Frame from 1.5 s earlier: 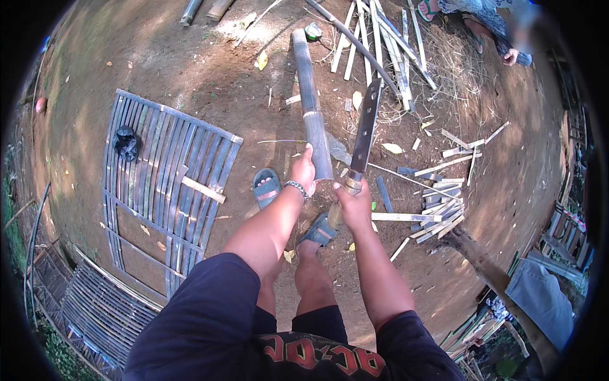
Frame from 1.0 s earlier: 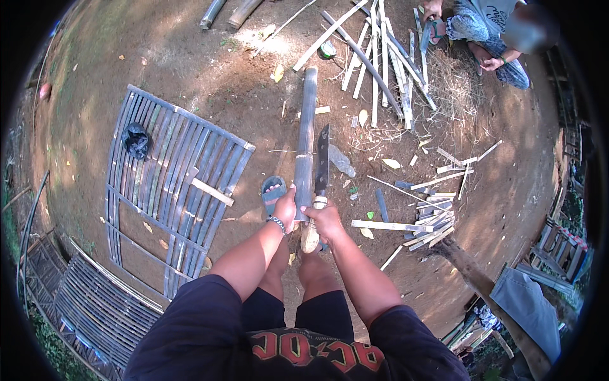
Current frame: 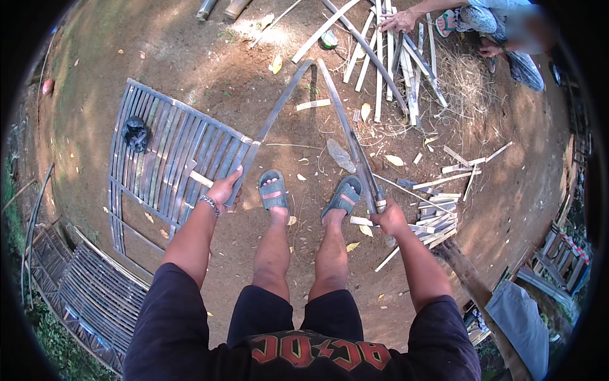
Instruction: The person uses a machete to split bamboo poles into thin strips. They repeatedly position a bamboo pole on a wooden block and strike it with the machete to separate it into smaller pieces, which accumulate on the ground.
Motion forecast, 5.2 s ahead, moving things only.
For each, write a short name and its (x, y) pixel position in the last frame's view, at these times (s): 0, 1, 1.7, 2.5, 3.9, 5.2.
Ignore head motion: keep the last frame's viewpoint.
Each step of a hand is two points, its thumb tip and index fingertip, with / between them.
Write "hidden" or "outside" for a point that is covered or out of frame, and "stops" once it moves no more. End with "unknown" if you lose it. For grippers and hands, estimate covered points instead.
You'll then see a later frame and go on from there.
machete with wooden handle: (367, 178) (427, 151) (431, 176) (408, 195) (354, 170) (369, 168)
wide split bamboo piece: (259, 138) (299, 139) (337, 152) (376, 156) (370, 162) (376, 164)
narrow gray bamboo strip: (346, 129) (432, 86) (453, 122) (489, 119) hidden hidden
left hand: (241, 166)/(240, 187) (283, 179)/(290, 181) (316, 189)/(319, 179) (376, 163)/(364, 140) (352, 175)/(347, 172) (360, 163)/(355, 169)
right hand: (368, 217)/(380, 202) (424, 180)/(436, 173) (427, 210)/(437, 204) (389, 233)/(398, 227) (343, 260)/(365, 237) (359, 251)/(374, 233)

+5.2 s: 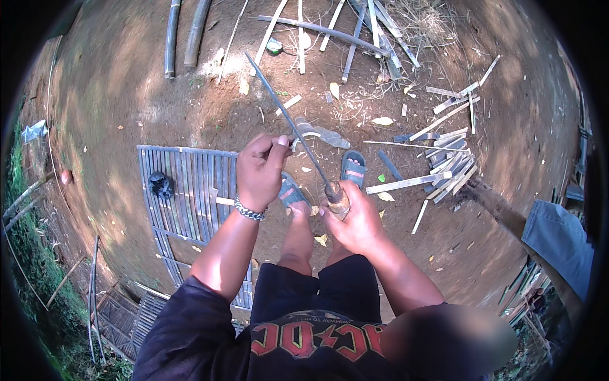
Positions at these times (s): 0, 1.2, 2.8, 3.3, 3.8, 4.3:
machete with wooden handle: (302, 140) (322, 165) (353, 140) (351, 109) (302, 81) (297, 72)
wide split bamboo piece: (302, 134) (315, 153) (357, 155) (336, 106) (297, 73) (291, 73)
left hand: (283, 140)/(289, 145) (342, 103)/(356, 68) (331, 120)/(327, 117) (323, 83)/(338, 63) (256, 212)/(245, 210) (270, 225)/(263, 221)
right hand: (321, 210)/(332, 191) (333, 210)/(341, 190) (372, 181)/(377, 168) (361, 151)/(367, 141) (305, 132)/(316, 108) (303, 122)/(306, 109)

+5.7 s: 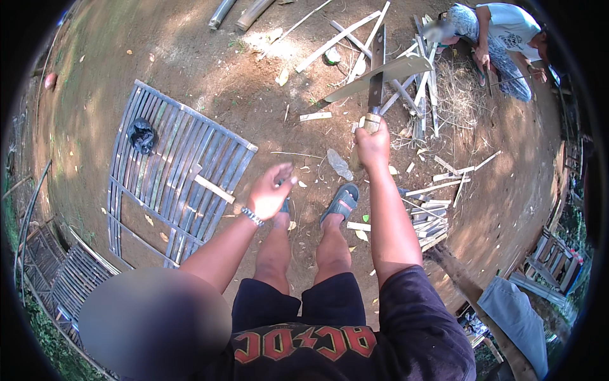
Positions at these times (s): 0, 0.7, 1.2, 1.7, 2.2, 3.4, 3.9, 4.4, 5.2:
machete with wooden handle: (376, 90) (369, 112) (374, 125) (340, 127) (323, 130) (333, 143) (365, 188) (370, 222) (379, 133)
wide split bamboo piece: (374, 80) (358, 78) (371, 90) (331, 78) (315, 67) (297, 89) (397, 98) (414, 93) (410, 104)
long pale bamboo strip: hidden hidden hidden (316, 80) (312, 62) (375, 117) stops
left hand: (295, 179)/(288, 166) (402, 77)/(403, 62) (414, 95)/(421, 83) (404, 87)/(391, 72) (399, 66)/(388, 52) (457, 57)/(392, 50) (491, 180)/(482, 145) (406, 163)/(425, 153) (327, 172)/(316, 164)
right hand: (358, 131)/(365, 121) (364, 150)/(375, 133) (367, 160)/(374, 146) (329, 161)/(336, 152) (319, 157)/(321, 149) (330, 172)/(333, 168) (355, 208)/(358, 204) (359, 244)/(362, 242) (377, 162)/(381, 155)

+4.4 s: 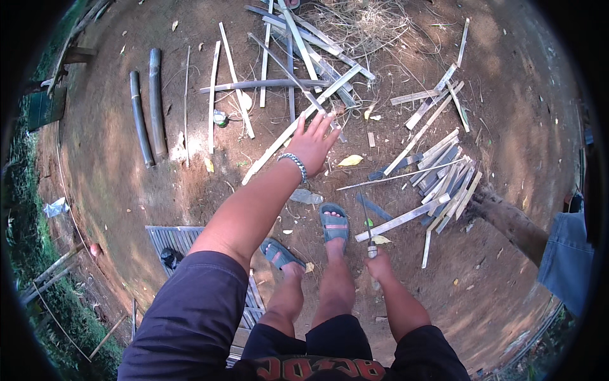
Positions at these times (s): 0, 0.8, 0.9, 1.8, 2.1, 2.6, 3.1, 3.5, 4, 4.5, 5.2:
machete with wooden handle: (368, 229) (302, 142) (292, 121) (293, 117) (284, 124) (284, 125) (291, 152) (297, 220) (274, 138) (364, 215) (353, 238)
wide split bamboo piece: (290, 76) (299, 89) stops
long pale bamboo strip: (300, 120) (300, 120) (300, 120) (309, 123) (301, 124) (302, 123) (307, 154) (305, 222) (299, 118) (273, 87) (273, 87)
left hand: (324, 161)/(336, 131) (290, 213)/(282, 210) (292, 241)/(285, 238) (293, 292)/(293, 291) (288, 307)/(287, 307) (284, 297)/(283, 296) (281, 293)/(280, 292) (280, 278)/(280, 275) (269, 289)/(270, 289) (273, 294)/(272, 291) (248, 289)/(246, 285)
right hand: (365, 260)/(372, 254) (319, 173)/(324, 159) (307, 142)/(312, 131) (293, 143)/(298, 133) (279, 146)/(284, 139) (278, 147)/(280, 140) (292, 180)/(293, 170) (303, 262)/(302, 246) (300, 177)/(301, 155) (374, 229)/(381, 216) (357, 266)/(367, 257)

